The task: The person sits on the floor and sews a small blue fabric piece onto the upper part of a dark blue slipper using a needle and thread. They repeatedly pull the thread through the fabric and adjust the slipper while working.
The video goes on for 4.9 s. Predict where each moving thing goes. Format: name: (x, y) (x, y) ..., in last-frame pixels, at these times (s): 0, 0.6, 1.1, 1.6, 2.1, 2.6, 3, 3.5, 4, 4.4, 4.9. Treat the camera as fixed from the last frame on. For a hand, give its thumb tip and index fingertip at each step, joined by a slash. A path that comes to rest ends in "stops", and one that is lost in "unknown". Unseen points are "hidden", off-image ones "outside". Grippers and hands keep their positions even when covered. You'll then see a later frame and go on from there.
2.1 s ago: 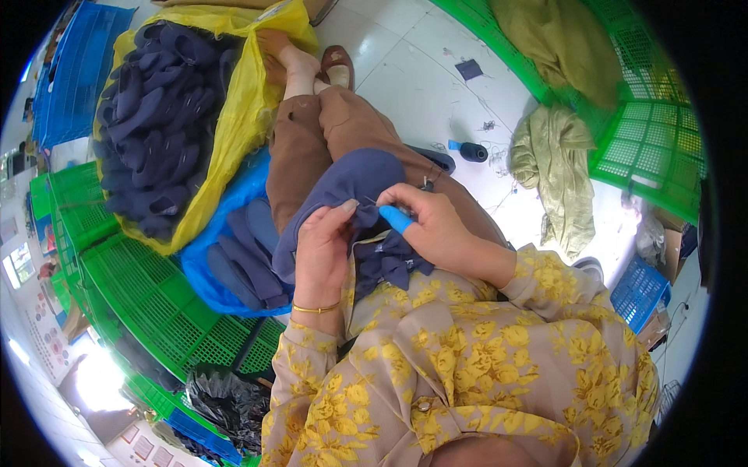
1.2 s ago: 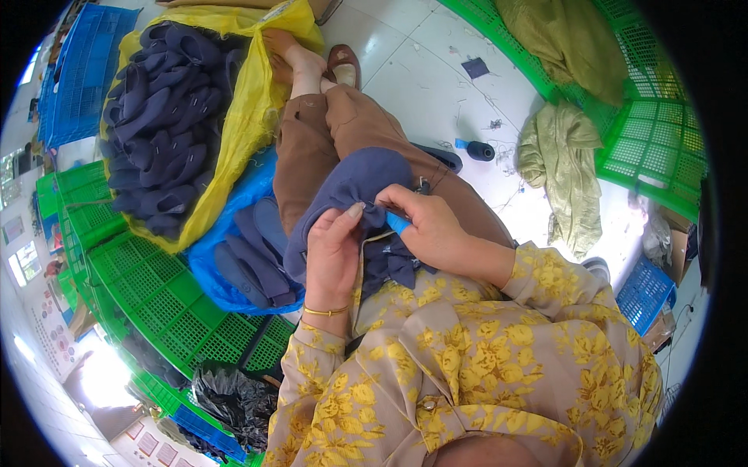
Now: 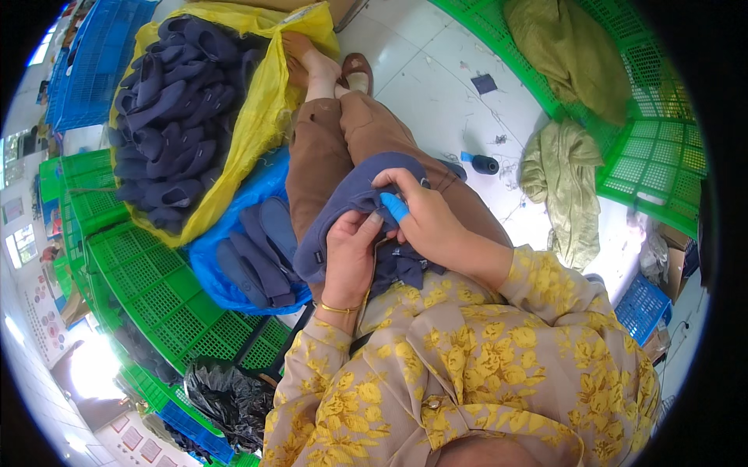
dark blue slipper: (353, 198) (342, 202) (353, 210) (354, 210) (352, 208) (351, 214) (347, 213) (347, 213) (346, 212) (342, 215) (354, 212)
small blue fabric bow: (376, 210) (364, 206) (390, 217) (387, 226) (387, 224) (394, 218) (394, 219) (398, 217) (394, 215) (383, 216) hidden
black thread snips: (423, 187) hidden hidden (435, 214) (427, 215) (421, 216) (415, 214) (426, 204) (421, 198) (416, 189) hidden
left hand: (379, 213)/(387, 204) (365, 208)/(367, 198) (384, 217)/(389, 211) (377, 220)/(384, 209) (379, 220)/(386, 212) (392, 225)/(383, 225) (388, 224)/(385, 222) (384, 219)/(391, 214) (381, 214)/(385, 213) (382, 217)/(384, 214) (414, 206)/(418, 202)
right hand: (392, 203)/(384, 189) (526, 44)/(511, 42) unknown

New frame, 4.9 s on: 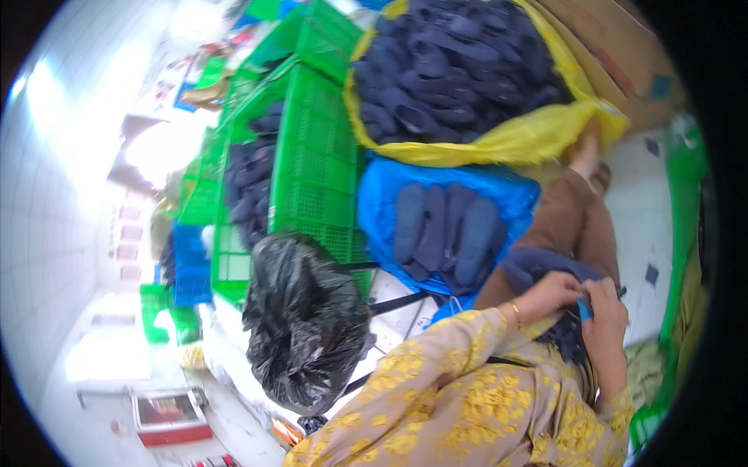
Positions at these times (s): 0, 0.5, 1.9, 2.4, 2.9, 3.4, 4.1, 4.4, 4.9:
dark blue slipper: (552, 267) (547, 265) (546, 273) (548, 224) (547, 251) stops
small blue fabric bow: hidden hidden hidden (547, 272) (536, 295) (531, 297) (530, 304) (529, 302) (531, 293)
black thread snips: hidden hidden hidden hidden hidden (566, 301) (586, 291) (575, 315) (588, 305)
left hand: (581, 298)/(584, 298) (581, 296)/(582, 295) (582, 303)/(575, 302) (537, 277)/(533, 257) (526, 293)/(539, 279) (524, 300)/(530, 288) (520, 302)/(527, 293) (520, 301)/(525, 292) (523, 293)/(527, 283)
right hand: (591, 307)/(591, 288) (593, 305)/(584, 290) (599, 287)/(595, 285) unknown

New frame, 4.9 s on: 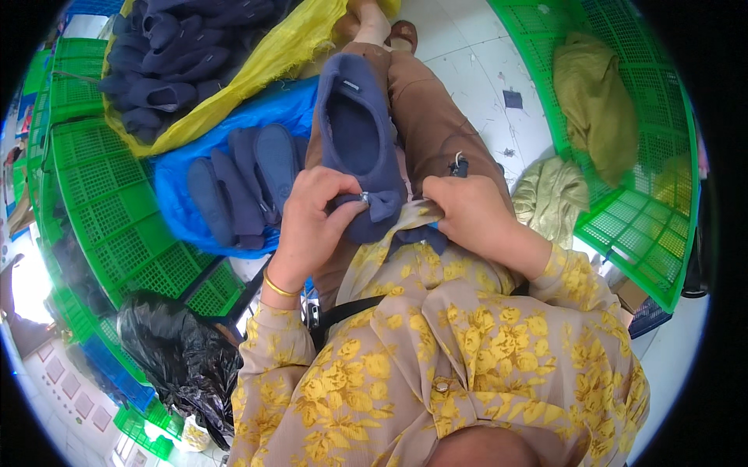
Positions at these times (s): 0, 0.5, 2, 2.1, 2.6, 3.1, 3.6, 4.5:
dark blue slipper: (358, 140) (370, 143) stops
small blue fabric bow: (367, 201) (376, 208) (377, 212) (377, 212) (377, 211) (377, 211) (372, 213) (381, 211)
black thread snips: (457, 172) (477, 176) (412, 186) (412, 186) (412, 196) (414, 187) (391, 207) (439, 186)
left hand: (356, 206)/(352, 193) (366, 212)/(360, 202) (369, 216)/(363, 207) (369, 216)/(363, 207) (370, 217)/(368, 192) (369, 217)/(365, 193) (372, 211)/(364, 189) (366, 216)/(364, 209)
right hand: (428, 218)/(436, 203) (451, 183)/(456, 173) (405, 206)/(384, 201) (405, 207)/(384, 201) (418, 207)/(389, 202) (401, 209)/(395, 195) (392, 220)/(379, 195) (417, 201)/(406, 195)

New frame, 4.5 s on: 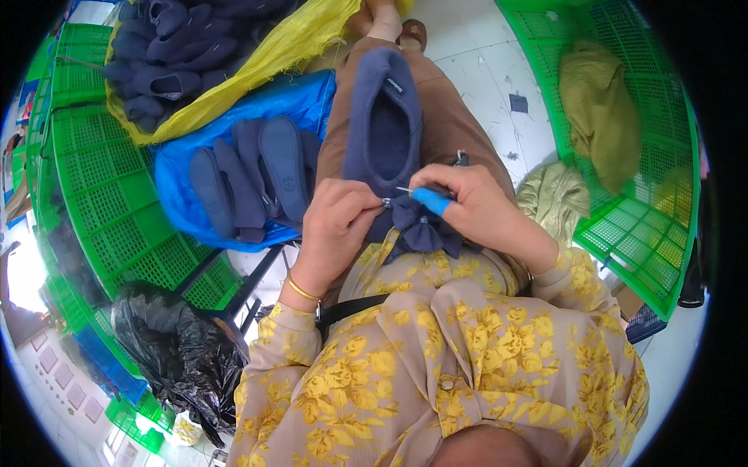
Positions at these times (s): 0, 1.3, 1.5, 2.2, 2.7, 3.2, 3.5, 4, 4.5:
dark blue slipper: (385, 134) (380, 133) (378, 133) (378, 120) (383, 134) stops
sewing needle with thread: (403, 189) (386, 194) (391, 190) (417, 170) (455, 142) (423, 164) (411, 172) (397, 183) hidden
black thread snips: (450, 184) (415, 191) (405, 194) (413, 146) (523, 124) (417, 186) (416, 187) (439, 178) (414, 192)
right hand: (428, 199)/(416, 191) (408, 198)/(392, 188) (405, 195)/(392, 181) (377, 175)/(359, 171) (472, 135)/(457, 126) (414, 195)/(402, 189) (415, 198)/(402, 191) (415, 190)/(412, 187) (415, 206)/(412, 202)

